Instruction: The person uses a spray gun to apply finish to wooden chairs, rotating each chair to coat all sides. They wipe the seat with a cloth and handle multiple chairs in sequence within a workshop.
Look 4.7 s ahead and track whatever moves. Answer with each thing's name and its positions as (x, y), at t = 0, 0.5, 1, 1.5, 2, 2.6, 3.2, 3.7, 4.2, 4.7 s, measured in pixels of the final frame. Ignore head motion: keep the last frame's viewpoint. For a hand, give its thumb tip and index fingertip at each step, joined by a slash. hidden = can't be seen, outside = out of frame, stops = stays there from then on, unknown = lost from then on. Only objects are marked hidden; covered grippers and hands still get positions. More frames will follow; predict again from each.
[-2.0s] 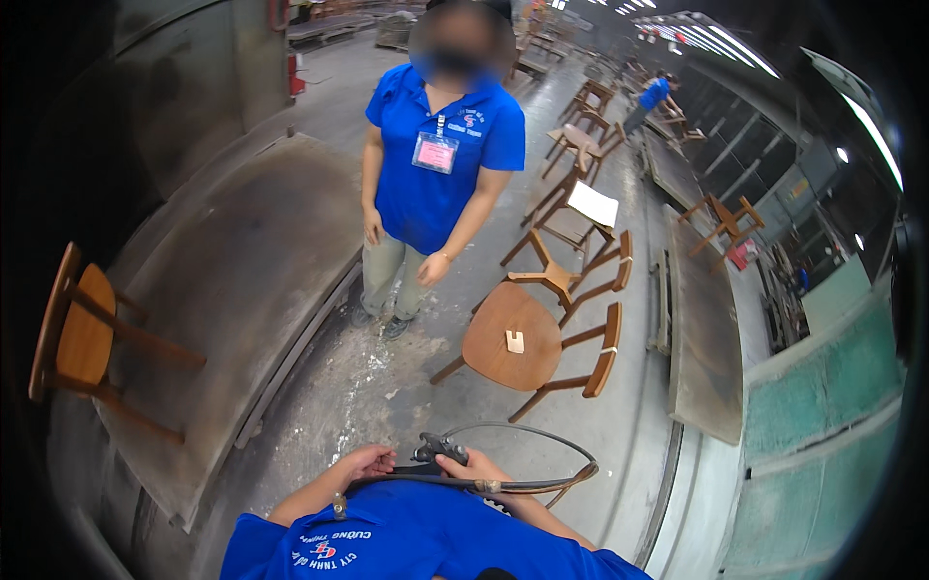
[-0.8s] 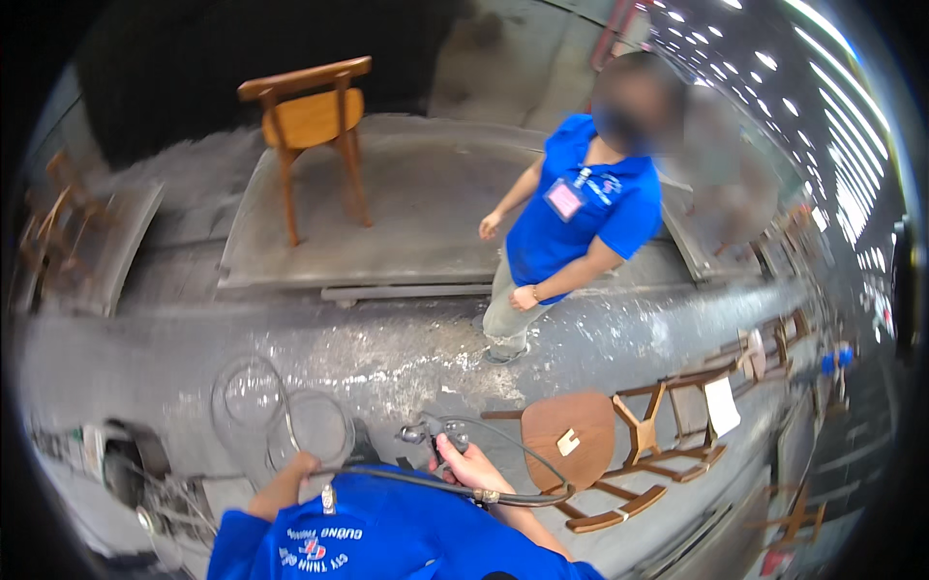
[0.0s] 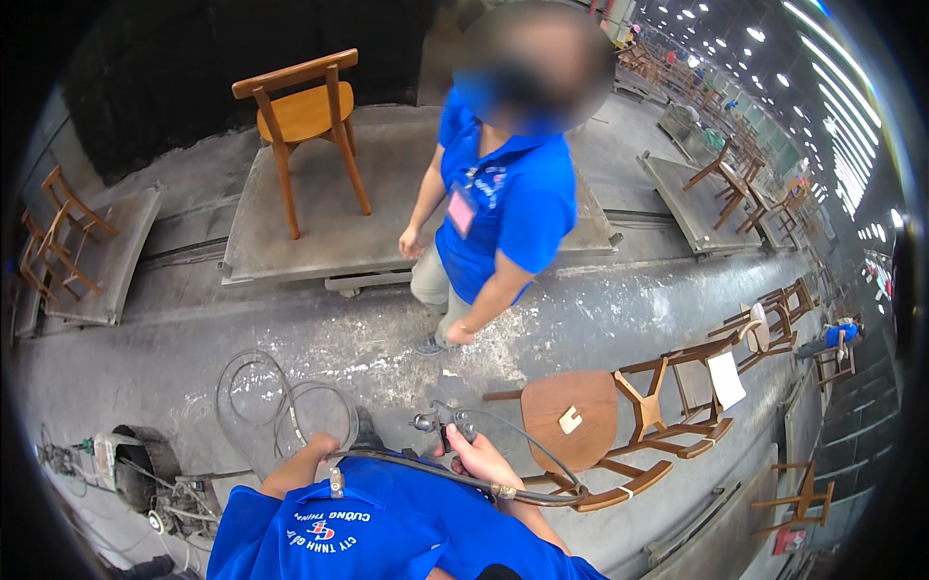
metal spray gun with hose: (446, 425) (467, 429) (479, 435) (492, 440) (511, 439) (496, 312) (410, 186) (402, 187) (372, 181) (350, 172)
honey-brown wooden chair: (306, 119) (306, 119) (306, 119) (306, 119) (306, 119) (306, 119) (306, 119) (306, 119) (306, 119) (313, 80)
left hand: (336, 446)/(332, 452) (338, 442)/(333, 446) (344, 442)/(340, 448) (352, 445)/(348, 451) (348, 439)/(344, 446) (331, 414)/(331, 426) (296, 368)/(298, 378) (268, 330)/(270, 342) (281, 159)/(297, 165) (286, 133)/(303, 133)
right hand: (450, 426)/(441, 449) (466, 431)/(459, 447) (483, 435)/(473, 446) (494, 440)/(484, 449) (512, 437)/(501, 453) (495, 322)/(484, 332) (401, 195)/(402, 207) (393, 194)/(394, 203) (366, 178)/(361, 197) (344, 167)/(341, 186)

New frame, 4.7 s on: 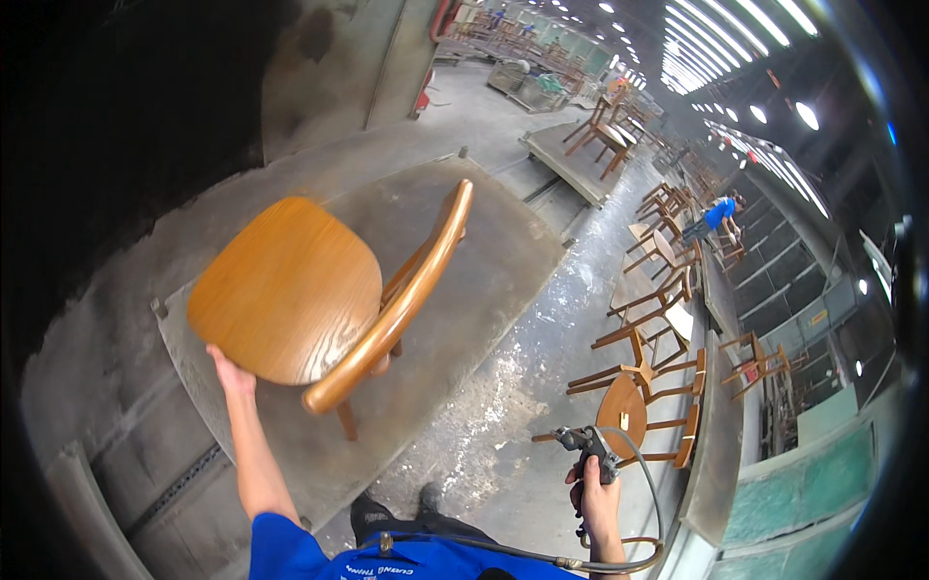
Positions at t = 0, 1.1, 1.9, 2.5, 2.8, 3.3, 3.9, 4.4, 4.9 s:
metal spray gun with hose: (589, 449) (639, 454) (662, 437) (626, 427) (616, 381) (609, 278) (600, 317) (588, 255) (541, 273)
honey-brown wooden chair: (308, 297) (384, 338) (380, 278) (407, 246) (425, 237) (425, 236) (408, 224) (413, 212) (420, 214)
left hand: (206, 345)/(224, 325) (362, 424)/(357, 381) (357, 310)/(353, 265) (317, 239)/(289, 221) (278, 238)/(245, 234) (279, 282)/(250, 283) (269, 282)/(239, 279) (275, 268)/(244, 261) (286, 274)/(259, 267)
right hand: (594, 455)/(577, 464) (656, 461)/(625, 465) (685, 461)/(643, 444) (654, 430)/(613, 438) (626, 375)/(612, 396) (630, 271)/(604, 294) (616, 305)/(594, 323) (618, 262)/(576, 263) (548, 270)/(537, 288)

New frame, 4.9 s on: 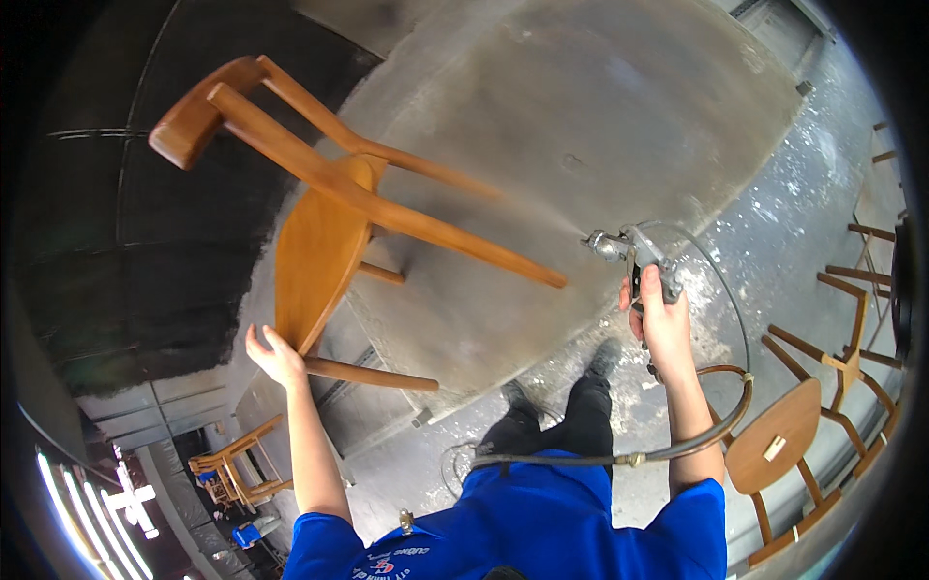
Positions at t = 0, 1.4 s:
metal spray gun with hose: (639, 261) (451, 437)
honey-brown wooden chair: (334, 232) (315, 158)
left hand: (265, 329)/(252, 326) (365, 303)/(366, 306)
right hand: (648, 263)/(626, 289) (437, 493)/(465, 430)

